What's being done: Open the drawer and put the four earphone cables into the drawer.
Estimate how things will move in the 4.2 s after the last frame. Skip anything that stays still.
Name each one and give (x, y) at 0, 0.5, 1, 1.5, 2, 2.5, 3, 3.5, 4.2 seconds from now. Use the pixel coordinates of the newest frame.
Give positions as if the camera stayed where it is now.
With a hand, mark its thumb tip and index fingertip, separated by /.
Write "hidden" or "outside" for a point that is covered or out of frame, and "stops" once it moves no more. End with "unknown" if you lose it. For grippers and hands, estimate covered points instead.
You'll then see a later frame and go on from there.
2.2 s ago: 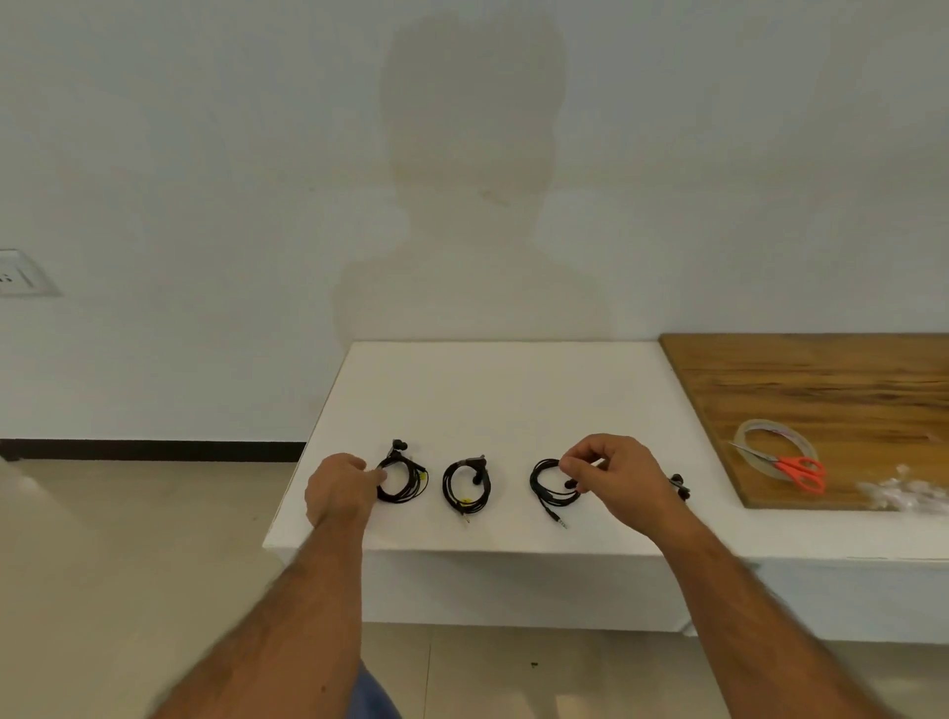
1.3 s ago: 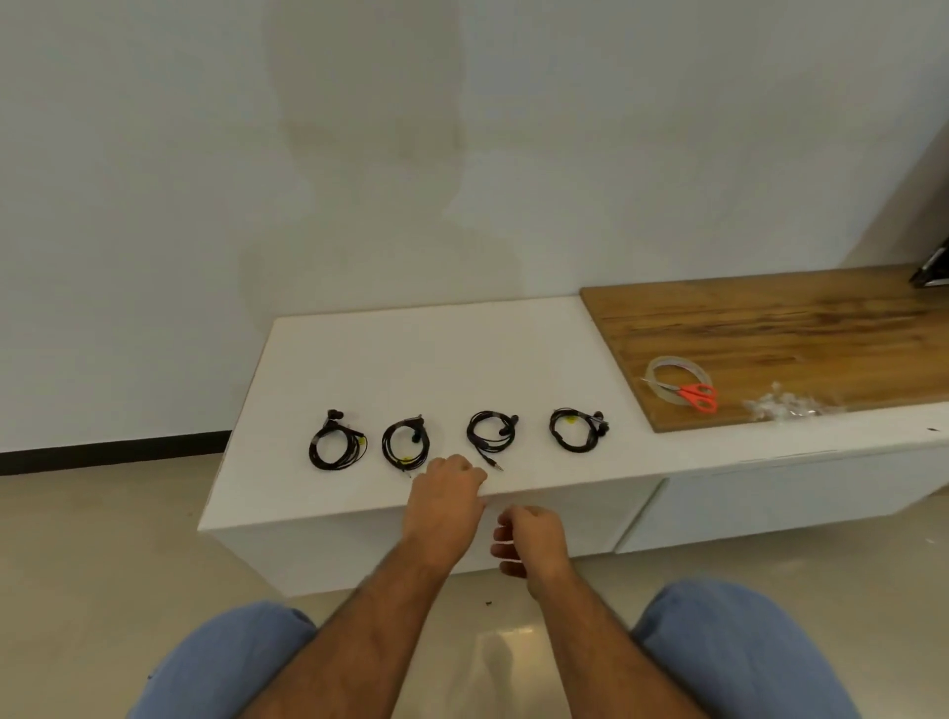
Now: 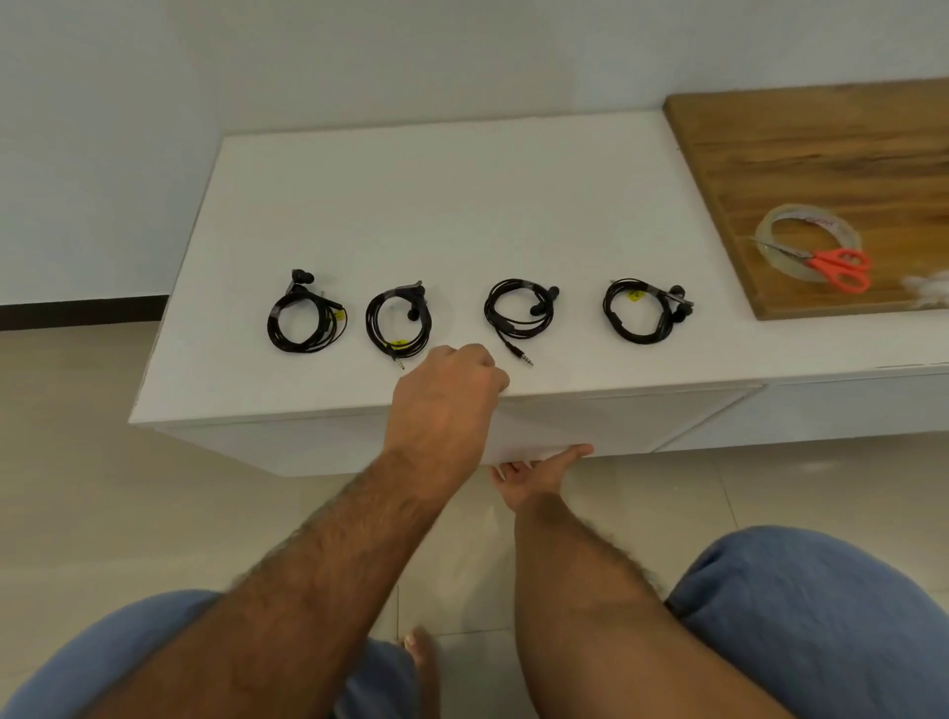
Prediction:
black coiled earphones: (520, 310) (520, 310) (520, 310) (520, 310) (520, 310) (520, 310) (520, 310) (518, 327) (496, 486)
black coiled earphones: (644, 311) (644, 311) (644, 311) (644, 311) (644, 311) (644, 311) (644, 311) (649, 315) (607, 493)
white drawer: (474, 434) (457, 459) (457, 462) (461, 478) (463, 511) stops
left hand: (475, 390)/(497, 376) (501, 422)/(487, 428) (434, 447)/(448, 434) (449, 502)/(453, 477) (450, 588)/(454, 553) (501, 404)/(492, 409) (517, 285)/(523, 260) (515, 291)/(521, 286) (489, 457)/(488, 446)
right hand: (590, 435)/(533, 441) (540, 478)/(537, 477) (518, 459)/(517, 428) (532, 498)/(524, 482) (533, 581)/(529, 545) (628, 350)/(610, 348) (661, 286)/(668, 281) (666, 298)/(655, 298) (603, 454)/(599, 447)

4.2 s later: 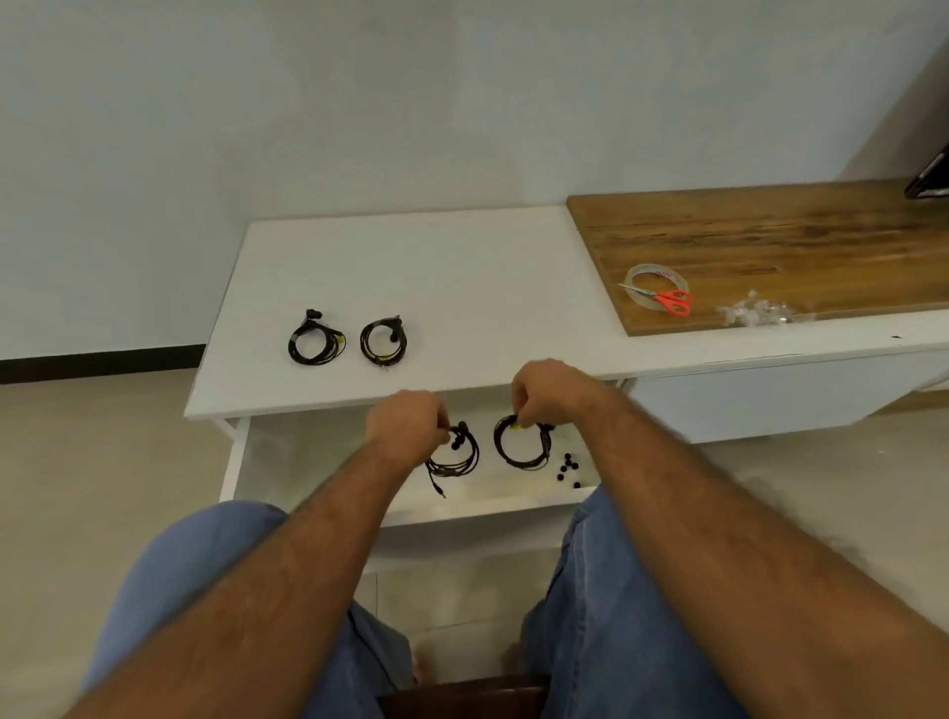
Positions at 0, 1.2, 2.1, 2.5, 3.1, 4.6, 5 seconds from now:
black coiled earphones: (314, 341) (314, 341) (314, 341) (314, 341) (317, 349) (337, 489) (338, 487)
black coiled earphones: (383, 341) (383, 341) (383, 341) (383, 341) (386, 349) (406, 487) (409, 492)
black coiled earphones: (452, 452) (453, 478) (447, 471) stops
black coiled earphones: (523, 442) (510, 477) (513, 468) stops
left hand: (446, 428)/(446, 423) (443, 469)/(438, 467) (439, 459)/(436, 469) (307, 339)/(309, 341) (290, 336)/(289, 337) (339, 473)/(341, 472) unknown
right hand: (522, 420)/(520, 416) (504, 462)/(508, 460) (445, 462)/(451, 467) (407, 340)/(406, 347) (375, 326)/(380, 325) (404, 472)/(405, 465) (407, 484)/(409, 478)

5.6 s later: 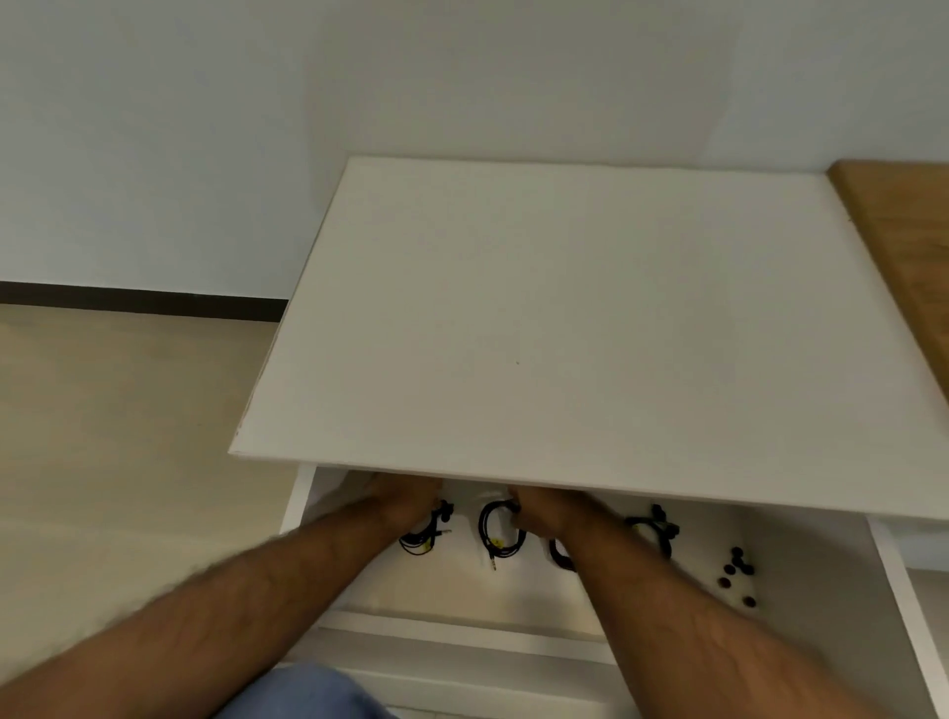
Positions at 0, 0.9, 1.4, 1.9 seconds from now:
black coiled earphones: (423, 531) (415, 649) (415, 649) hidden
white drawer: (541, 615) (591, 697) (591, 664) (583, 556)
left hand: (435, 517)/(432, 517) outside/(594, 630) (586, 681)/(600, 483) (584, 520)/(603, 411)
right hand: (514, 515)/(513, 487) outside/(626, 630) (643, 700)/(653, 489) (636, 525)/(629, 443)

